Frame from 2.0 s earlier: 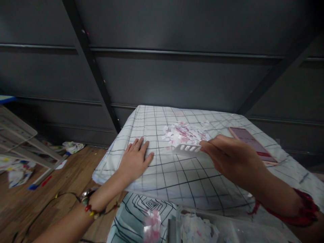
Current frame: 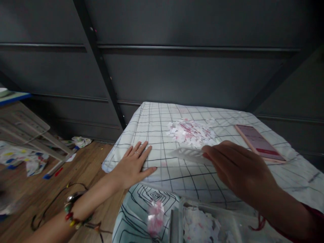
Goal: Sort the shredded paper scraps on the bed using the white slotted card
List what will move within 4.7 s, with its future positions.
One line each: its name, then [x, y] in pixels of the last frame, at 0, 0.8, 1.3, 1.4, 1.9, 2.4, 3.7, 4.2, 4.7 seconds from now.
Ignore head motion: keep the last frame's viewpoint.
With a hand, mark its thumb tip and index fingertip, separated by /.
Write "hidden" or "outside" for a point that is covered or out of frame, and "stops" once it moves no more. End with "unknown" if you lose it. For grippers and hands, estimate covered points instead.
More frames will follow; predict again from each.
white slotted card: [190, 155] [162, 188] [203, 153] [214, 139] [217, 123] [208, 130] [209, 135] [210, 137] [211, 140]
pile of shredded paper scraps: [191, 132] [191, 132] [191, 132] [191, 132] [195, 131] [197, 125] stops
left hand: [155, 168]/[152, 148] [143, 185]/[149, 149] [150, 170]/[152, 144] [160, 156]/[158, 137] [174, 144]/[174, 118] [168, 148]/[165, 123] [171, 146]/[167, 127] unknown
right hand: [210, 155]/[202, 156] [199, 201]/[179, 195] [226, 152]/[217, 154] [232, 131]/[224, 135] [232, 115]/[224, 114] [227, 126]/[223, 127] [223, 136]/[212, 138] unknown

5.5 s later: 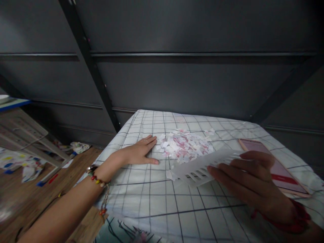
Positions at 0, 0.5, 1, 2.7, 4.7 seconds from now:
white slotted card: [201, 171] [199, 174] hidden [212, 165] [213, 166]

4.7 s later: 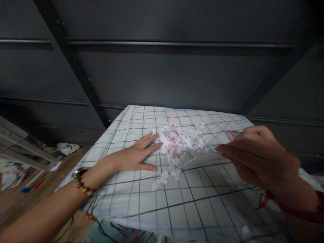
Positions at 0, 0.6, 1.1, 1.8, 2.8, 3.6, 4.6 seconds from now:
white slotted card: [201, 159] [199, 157] [198, 158] [199, 151] [201, 160] [196, 155] [194, 165]
right hand: [225, 148]/[217, 152] [222, 151]/[213, 156] [225, 150]/[215, 154] [222, 147]/[214, 150] [224, 150]/[215, 153] [218, 150]/[211, 153] [219, 158]/[211, 161]

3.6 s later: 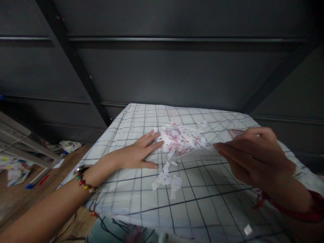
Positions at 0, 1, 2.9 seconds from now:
white slotted card: [198, 154] [196, 163] [191, 160]
right hand: [221, 149]/[214, 152] [223, 157]/[214, 160] [222, 158]/[213, 161]

